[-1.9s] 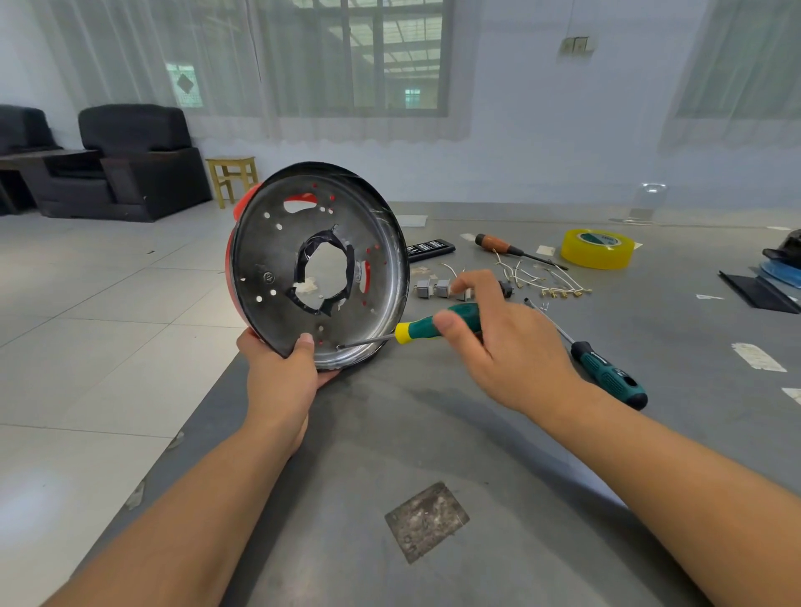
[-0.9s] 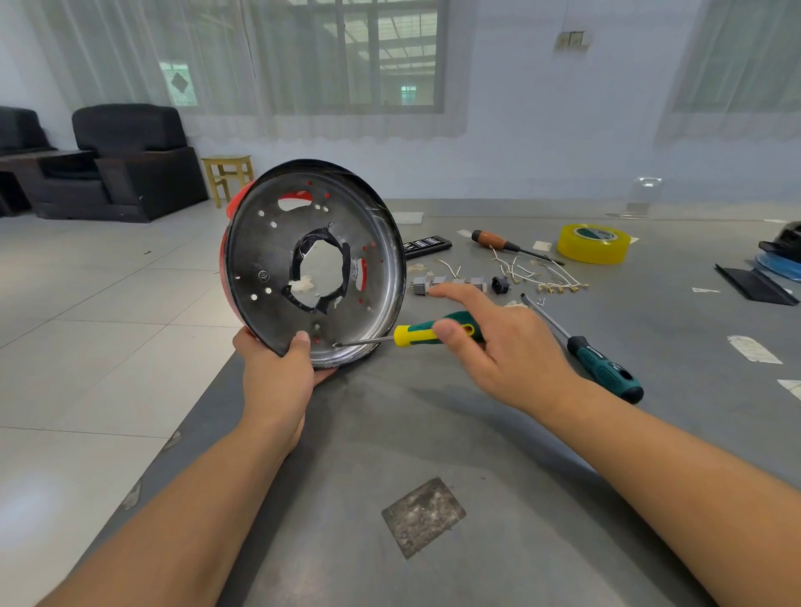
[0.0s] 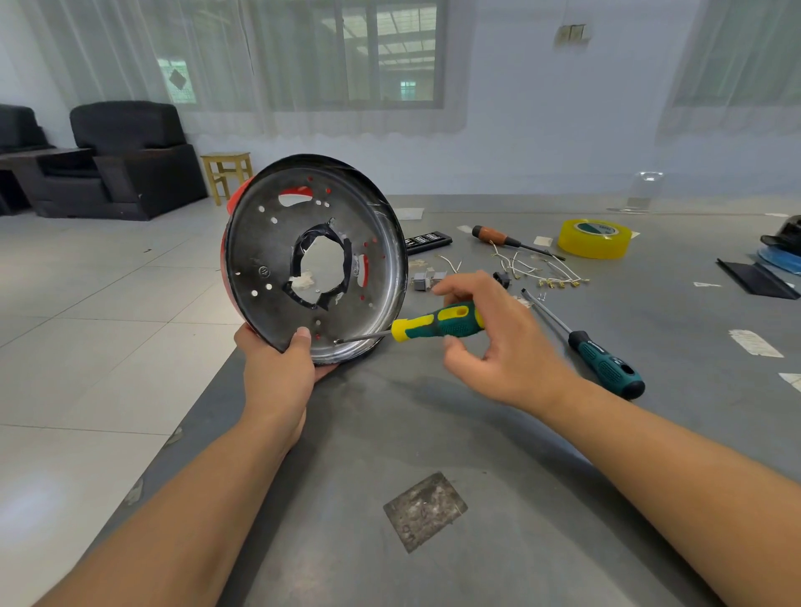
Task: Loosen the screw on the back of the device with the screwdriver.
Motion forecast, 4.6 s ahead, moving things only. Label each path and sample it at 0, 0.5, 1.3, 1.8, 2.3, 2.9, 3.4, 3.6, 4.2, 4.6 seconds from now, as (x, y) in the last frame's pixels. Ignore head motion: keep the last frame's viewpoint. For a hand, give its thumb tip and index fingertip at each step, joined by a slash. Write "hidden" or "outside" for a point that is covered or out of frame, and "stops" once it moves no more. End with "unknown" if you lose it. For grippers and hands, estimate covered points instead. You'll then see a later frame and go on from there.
black round metal plate: (317, 259) (316, 258) (318, 259) (315, 259) (315, 259) (316, 255) (335, 255) (343, 253) (348, 257) (337, 256)
red plastic ring: (227, 239) (226, 239) (235, 200) (233, 201) (231, 200) (291, 189) (313, 186) (323, 182) (266, 191) (253, 196)
yellow and green screwdriver: (419, 327) (426, 327) (437, 329) (432, 333) (454, 325) (462, 336) (463, 346) stops
small screw: (335, 340) (335, 341) (336, 340) (335, 340) (336, 340) (339, 338) (355, 341) hidden hidden hidden
left hand: (299, 329)/(271, 319) (300, 330)/(272, 318) (301, 330)/(274, 317) (300, 329)/(273, 317) (300, 331)/(272, 317) (304, 329)/(279, 315) (316, 327)/(291, 310) (322, 328)/(295, 305) (324, 329)/(299, 312) (318, 328)/(292, 312)
right hand: (445, 335)/(438, 289) (450, 304)/(453, 285) (462, 336)/(457, 315) (455, 312)/(455, 307) (478, 327)/(471, 312) (475, 343)/(465, 324) (402, 336)/(410, 330) (351, 333)/(373, 341) (359, 337)/(368, 347) (377, 325)/(381, 333)

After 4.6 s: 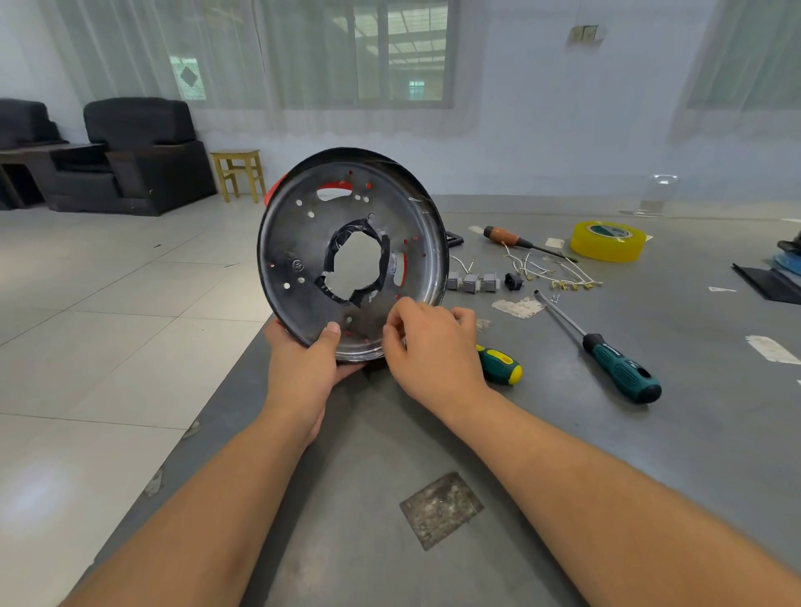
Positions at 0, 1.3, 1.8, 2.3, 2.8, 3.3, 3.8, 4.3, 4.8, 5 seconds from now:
black round metal plate: (353, 254) (351, 260) (350, 259) (351, 259) (351, 258) (348, 258) (363, 263) (364, 269) (400, 283) (426, 287)
red plastic ring: (272, 193) (274, 196) (272, 196) (342, 190) (275, 191) (268, 192) (353, 191) (422, 354) (384, 369) (354, 316)
yellow and green screwdriver: (491, 363) (491, 363) (491, 363) (491, 363) (491, 363) (508, 310) (563, 318) (573, 343) stops
left hand: (333, 325)/(307, 309) (332, 324)/(308, 308) (331, 324)/(310, 306) (332, 324)/(310, 302) (331, 322)/(307, 308) (331, 324)/(307, 311) (340, 328)/(320, 300) (335, 324)/(346, 319) (329, 278)/(382, 321) (328, 292)/(356, 317)
right hand: (392, 323)/(396, 331) (587, 302)/(581, 295) (563, 303)/(562, 300) (554, 298)/(561, 300) (502, 293)/(503, 298) (522, 342)/(506, 319) (566, 349)/(560, 343) (452, 349)/(456, 303) (455, 367)/(449, 355) (463, 344)/(466, 343)

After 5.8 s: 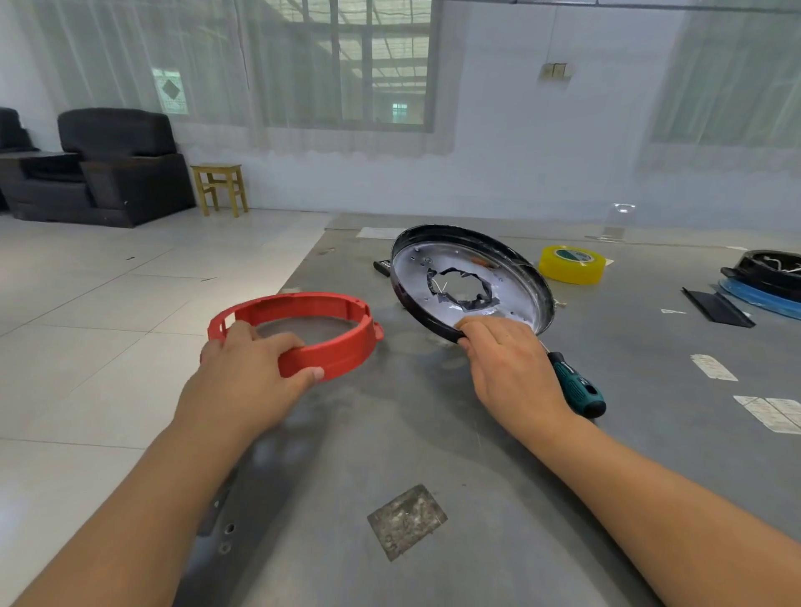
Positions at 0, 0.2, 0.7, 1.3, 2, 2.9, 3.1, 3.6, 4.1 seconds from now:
black round metal plate: (471, 284) (452, 293) (464, 264) (473, 300) (477, 314) (485, 372) (485, 374) (463, 362) (457, 361)
red plastic ring: (295, 334) (312, 348) (319, 340) (314, 349) (314, 349) (314, 349) (314, 349) (314, 349) (286, 344)
yellow and green screwdriver: hidden hidden hidden hidden (541, 372) (653, 399) (638, 377) (660, 345) (660, 345)
teal and black screwdriver: (566, 374) (566, 374) (566, 374) (566, 374) hidden (623, 360) (616, 345) (691, 390) (691, 390)
left hand: (322, 364)/(304, 349) (332, 373)/(303, 385) (366, 348)/(355, 329) (470, 369)/(471, 307) (464, 392)/(469, 336) (446, 444)/(483, 391) (449, 444)/(485, 388) (432, 391)/(433, 357) (327, 370)/(325, 358)
right hand: (469, 341)/(467, 338) (457, 345)/(457, 346) (492, 292)/(480, 299) (525, 324)/(514, 317) (522, 391)/(538, 377) (618, 408)/(633, 399) (605, 386)/(620, 381) (538, 382)/(540, 351) (447, 416)/(450, 363)

